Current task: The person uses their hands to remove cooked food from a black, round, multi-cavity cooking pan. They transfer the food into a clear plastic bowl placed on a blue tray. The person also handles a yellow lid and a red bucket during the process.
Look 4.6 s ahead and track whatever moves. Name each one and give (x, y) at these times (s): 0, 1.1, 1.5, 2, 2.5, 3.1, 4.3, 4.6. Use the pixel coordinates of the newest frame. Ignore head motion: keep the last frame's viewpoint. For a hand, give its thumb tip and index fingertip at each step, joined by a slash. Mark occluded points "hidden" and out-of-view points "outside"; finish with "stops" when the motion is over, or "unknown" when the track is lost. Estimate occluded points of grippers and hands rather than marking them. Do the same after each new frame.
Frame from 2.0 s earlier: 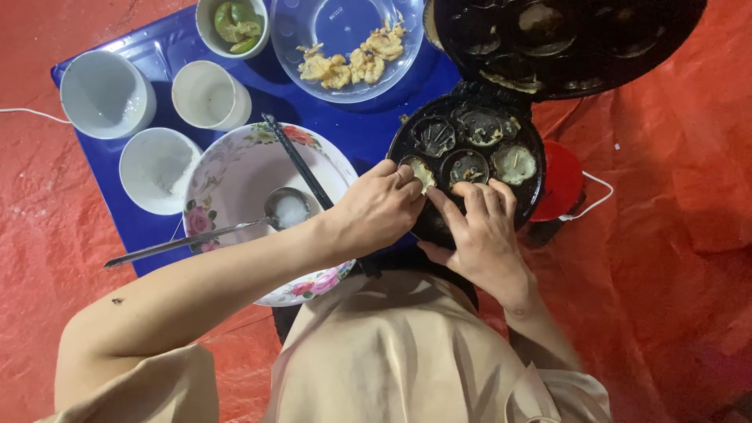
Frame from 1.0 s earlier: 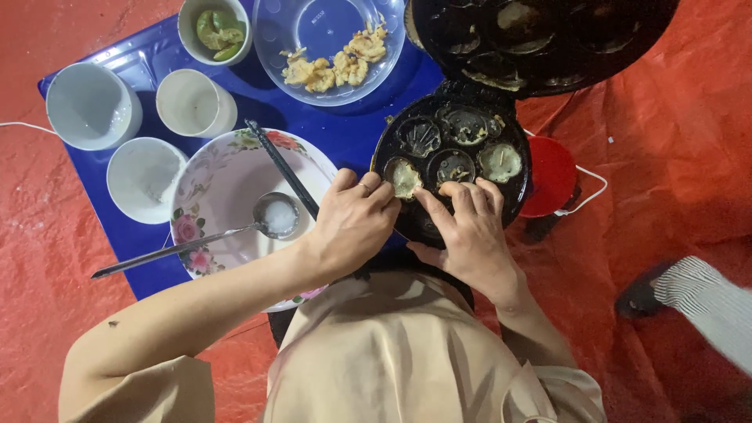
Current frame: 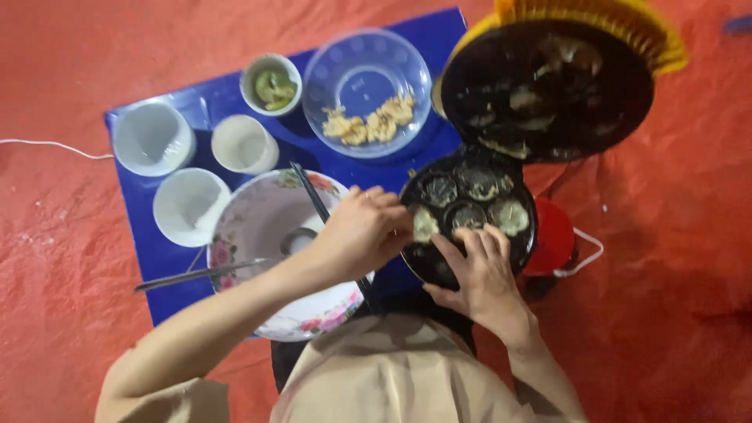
thin wooden toothpick: hidden (424, 285) (405, 273) hidden hidden hidden hidden hidden
left hand: (410, 243)/(403, 236) (419, 281)/(414, 286) (399, 272)/(395, 273) (406, 229)/(402, 230) (417, 224)/(407, 228) (428, 223)/(424, 232) (419, 222)/(414, 229) (410, 212)/(411, 221)
right hand: (428, 284)/(434, 234) (513, 256)/(536, 234) (522, 259)/(516, 245) (469, 247)/(469, 242) (406, 285)/(430, 242) (412, 277)/(426, 244) stops

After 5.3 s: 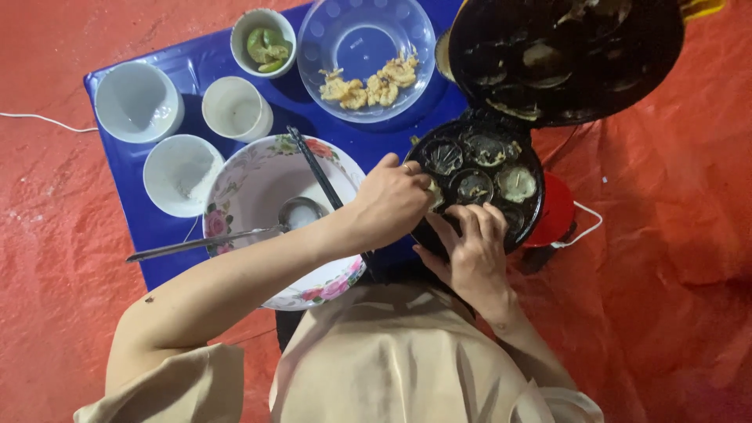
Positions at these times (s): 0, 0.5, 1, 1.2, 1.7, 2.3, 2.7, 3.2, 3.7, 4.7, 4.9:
left hand: (425, 197)/(420, 204) (435, 224)/(424, 230) (422, 206)/(424, 206) (418, 174)/(418, 175) (420, 192)/(415, 198) (418, 197)/(415, 205) (421, 192)/(414, 201) (425, 204)/(420, 209) (415, 192)/(413, 197) (427, 186)/(423, 195) (428, 186)/(424, 192)

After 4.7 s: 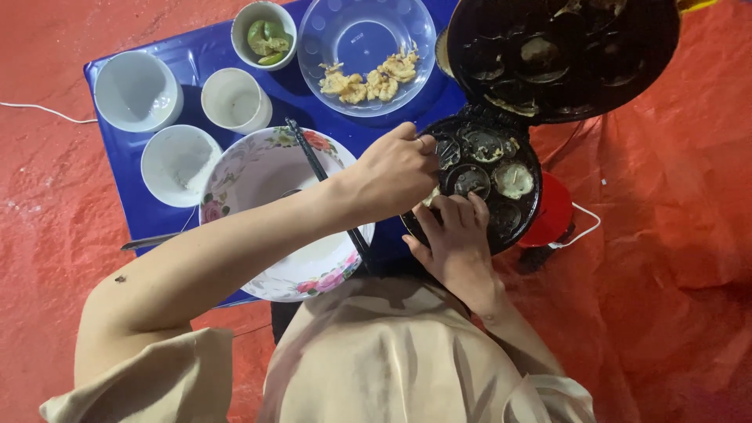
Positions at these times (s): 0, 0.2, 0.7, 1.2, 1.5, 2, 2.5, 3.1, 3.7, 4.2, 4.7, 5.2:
left hand: (423, 179)/(419, 188) (425, 179)/(420, 185) (428, 176)/(421, 187) (424, 173)/(421, 187) (426, 184)/(419, 196) (420, 190)/(410, 198) (425, 177)/(421, 186) (422, 181)/(414, 194) (412, 185)/(408, 191) (404, 175)/(407, 181) (417, 173)/(422, 178) (425, 184)/(424, 190)

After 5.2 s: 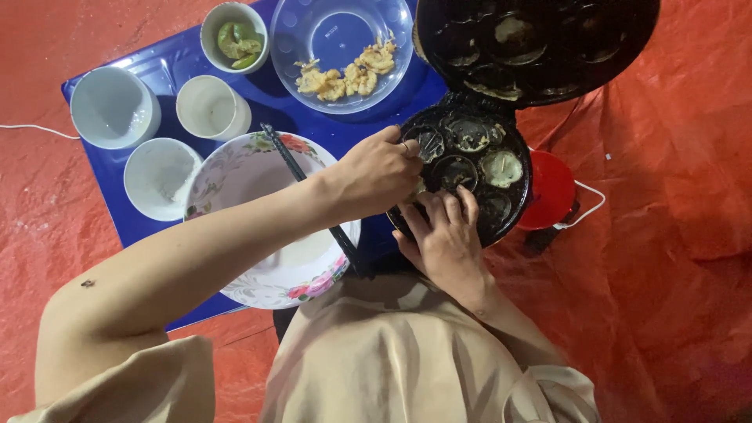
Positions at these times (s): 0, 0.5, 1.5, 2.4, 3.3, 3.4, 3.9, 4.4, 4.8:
yellow hinged pan lid with black inner plate: (537, 34) (537, 34) (537, 34) (537, 34) (537, 34) (537, 34) (558, 6) (547, 10) (552, 8)
thin wooden toothpick: hidden hidden hidden (343, 215) (455, 136) (465, 129) (514, 94) outside outside
left hand: (409, 179)/(408, 185) (389, 170)/(393, 172) (421, 174)/(419, 175) (323, 216)/(332, 207) (396, 214)/(387, 221) (389, 222)/(388, 224) (489, 115)/(501, 108) (506, 16)/(507, 12) outside
right hand: (394, 230)/(403, 206) (394, 228)/(401, 196) (430, 210)/(441, 184) (398, 204)/(403, 206) (599, 251)/(555, 265) (578, 202)/(577, 180) outside outside outside

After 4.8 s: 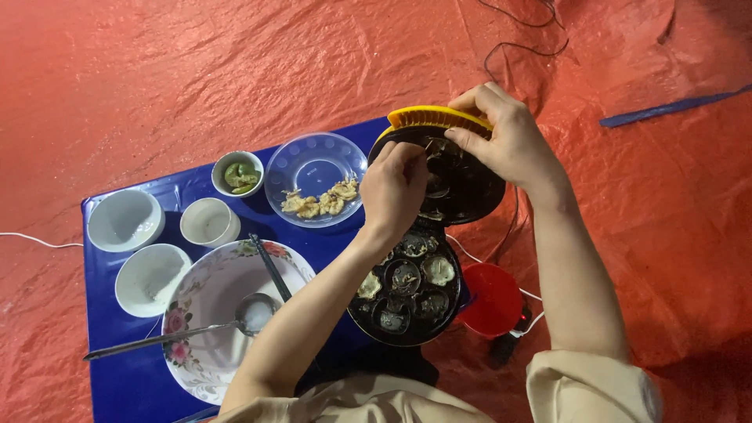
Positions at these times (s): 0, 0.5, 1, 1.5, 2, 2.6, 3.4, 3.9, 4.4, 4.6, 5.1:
thin wooden toothpick: (429, 147) (432, 148) (431, 143) (431, 144) (437, 148) (433, 153) (415, 168) (429, 159) (431, 156) stops
left hand: (419, 156)/(422, 155) (425, 158)/(426, 156) (422, 149)/(424, 148) (421, 150)/(427, 147) (422, 154)/(425, 158) (417, 153)/(420, 155) (401, 174)/(405, 173) (416, 169)/(420, 166) (424, 150)/(429, 148) (438, 150)/(440, 148) (422, 153)/(426, 154)
right hand: (447, 133)/(450, 106) (447, 143)/(451, 115) (459, 146)/(453, 108) (455, 143)/(453, 109) (454, 148)/(452, 109) (455, 146)/(454, 109) (441, 138)/(454, 112) (459, 151)/(448, 103) (459, 146)/(444, 104) (459, 151)/(444, 106) (469, 155)/(444, 102)

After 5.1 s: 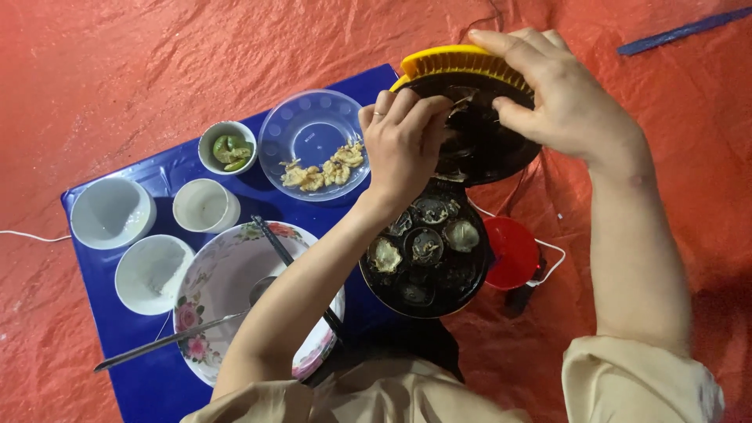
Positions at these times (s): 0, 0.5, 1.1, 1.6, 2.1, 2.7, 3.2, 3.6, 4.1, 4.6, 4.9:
yellow hinged pan lid with black inner plate: (468, 119) (465, 118) (462, 119) (459, 115) (455, 120) stops
thin wooden toothpick: (458, 102) (450, 100) (440, 97) (439, 96) (440, 105) stops
left hand: (444, 105)/(449, 105) (464, 90)/(470, 95) (426, 101)/(432, 105) (427, 105)/(435, 102) (433, 117)/(436, 115) stops
right hand: (502, 103)/(471, 36) (507, 101)/(468, 33) (478, 100)/(471, 36) (474, 92)/(469, 35) (471, 90)/(469, 38) (472, 92)/(468, 37) (469, 93)/(470, 38) (471, 88)/(469, 34) (464, 95)/(468, 36) (449, 86)/(480, 44) (446, 83)/(481, 45)

